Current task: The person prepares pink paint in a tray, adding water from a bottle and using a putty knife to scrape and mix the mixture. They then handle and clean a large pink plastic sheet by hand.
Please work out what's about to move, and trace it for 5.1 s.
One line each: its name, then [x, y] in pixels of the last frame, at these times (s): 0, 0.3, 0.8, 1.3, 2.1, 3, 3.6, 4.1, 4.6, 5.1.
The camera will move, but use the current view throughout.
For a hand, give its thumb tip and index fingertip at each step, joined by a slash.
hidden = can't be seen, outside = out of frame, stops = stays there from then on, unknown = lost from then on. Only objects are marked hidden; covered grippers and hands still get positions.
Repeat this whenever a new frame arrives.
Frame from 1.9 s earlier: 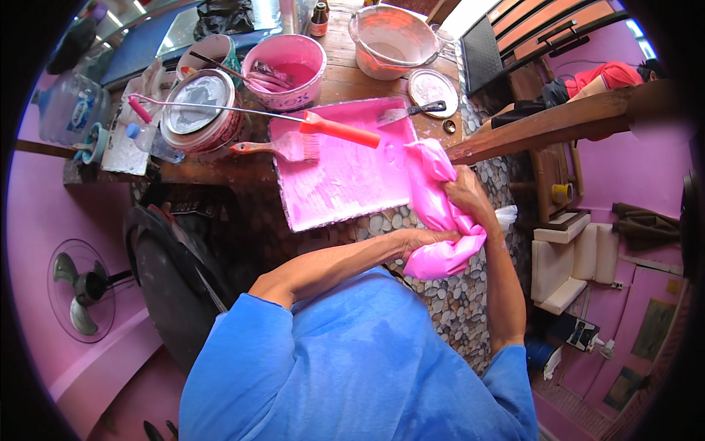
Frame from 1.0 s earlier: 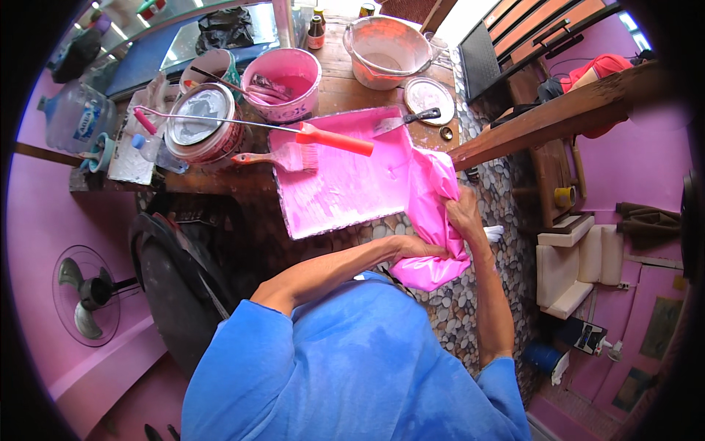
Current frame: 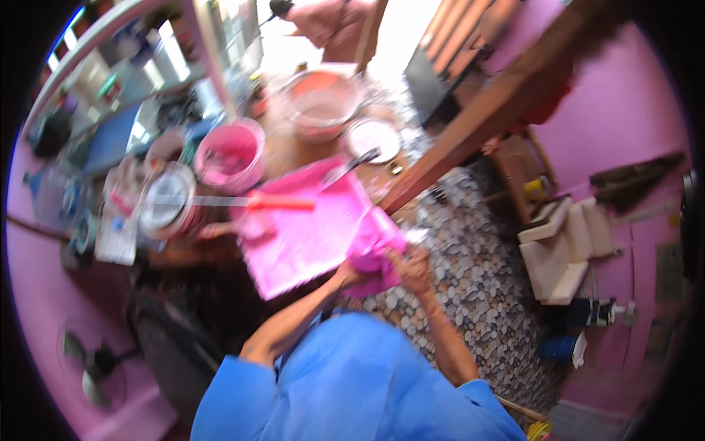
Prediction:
pink plastic sheet: [376, 249] [377, 246] [389, 194] [364, 114] [324, 76] [320, 102] stops
black-handled putty knife: [350, 166] [350, 166] [350, 166] [350, 166] [350, 166] [350, 166] [348, 168] [383, 206] [425, 254] [352, 217]
left hand: [382, 276]/[382, 260] [375, 279]/[374, 259] [307, 282]/[295, 259] [282, 280]/[276, 270] [267, 294]/[263, 287] [329, 271]/[328, 256] [331, 288]/[327, 264] [283, 345]/[291, 338] [273, 325]/[280, 324] [297, 362]/[296, 363]
right hand: [389, 255]/[385, 246] [397, 257]/[393, 246] [410, 183]/[404, 174] [386, 78]/[381, 83] [330, 42]/[332, 40] [446, 230]/[442, 231] [361, 175]/[355, 160] [399, 188]/[397, 180] [444, 266]/[443, 255] [368, 223]/[365, 216]

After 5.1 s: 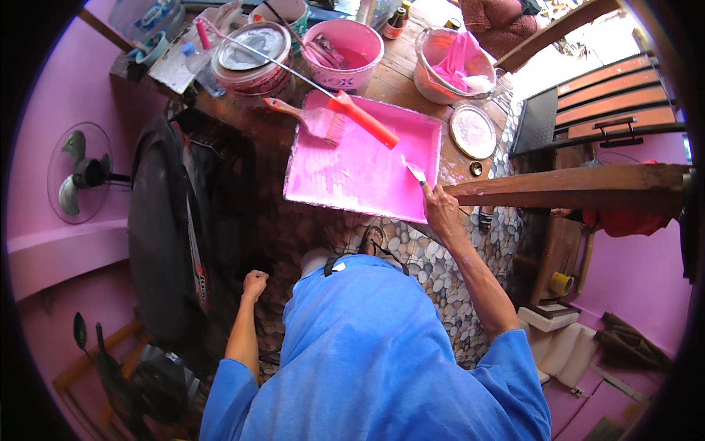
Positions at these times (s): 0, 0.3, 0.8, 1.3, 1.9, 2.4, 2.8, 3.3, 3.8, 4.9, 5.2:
black-handled putty knife: [421, 180] [416, 189] [432, 191] [416, 194] [422, 172] [426, 151] [419, 149] [412, 168] [418, 213] [409, 206] [411, 202]
left hand: [266, 275]/[265, 275] [272, 286]/[271, 287] [277, 272]/[276, 272] [281, 282]/[279, 281] [281, 283]/[280, 283] [284, 290]/[283, 290] stops
right hand: [425, 196]/[426, 188] [426, 202]/[430, 200] [438, 199]/[437, 196] [428, 198]/[431, 194] [432, 171]/[434, 170] [433, 150]/[436, 149] [431, 148]/[432, 146] [427, 176]/[430, 173] [430, 217]/[431, 212] [424, 200]/[425, 201] [425, 195]/[427, 194]

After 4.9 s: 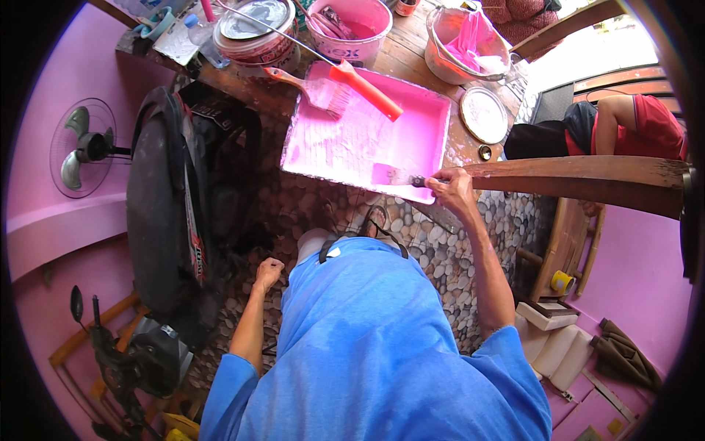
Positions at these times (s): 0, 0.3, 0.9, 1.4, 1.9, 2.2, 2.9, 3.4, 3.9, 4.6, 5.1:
black-handled putty knife: [409, 179] [408, 175] [428, 177] [430, 181] [431, 178] [432, 176] [434, 168] [433, 159] [430, 152] [438, 135] [439, 119]
right hand: [428, 180]/[431, 181] [430, 175]/[433, 175] [439, 181]/[442, 180] [444, 182]/[447, 182] [443, 182]/[446, 182] [442, 178]/[446, 180] [445, 173]/[448, 174] [443, 162]/[447, 164] [439, 153]/[446, 156] [442, 132]/[450, 131] [444, 121]/[451, 123]

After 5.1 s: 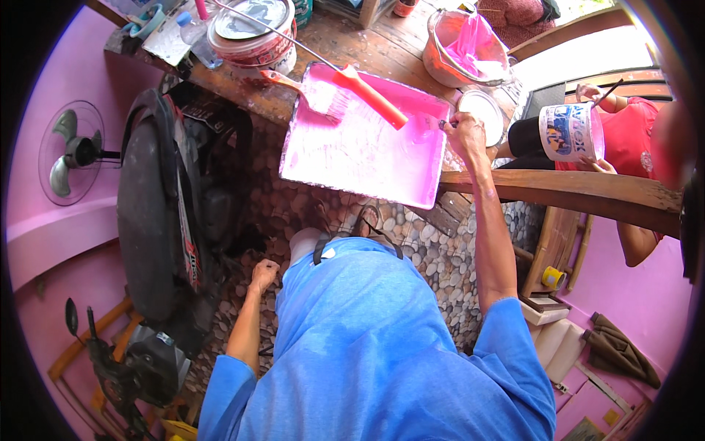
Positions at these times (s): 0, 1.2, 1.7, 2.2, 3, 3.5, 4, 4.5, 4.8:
black-handled putty knife: [438, 123] [419, 158] [425, 187] [426, 190] [434, 179] [426, 167] [440, 140] [433, 125] [426, 124]
right hand: [443, 126]/[450, 127] [436, 167]/[437, 165] [436, 190]/[439, 190] [438, 192]/[442, 193] [441, 184]/[444, 184] [438, 163]/[442, 165] [444, 137]/[451, 138] [435, 122]/[446, 128] [430, 123]/[437, 128]

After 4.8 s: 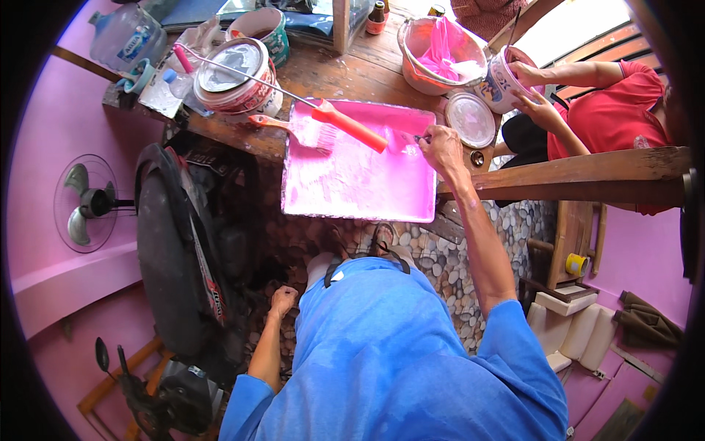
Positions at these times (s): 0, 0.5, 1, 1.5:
black-handled putty knife: [414, 139] [409, 164] [403, 188] [401, 194]
left hand: [296, 292]/[295, 291] [294, 280]/[294, 279] [315, 237]/[312, 227] [311, 223]/[309, 212]
right hand: [418, 137]/[426, 140] [419, 175]/[424, 172] [413, 208]/[416, 201] [409, 218]/[413, 211]

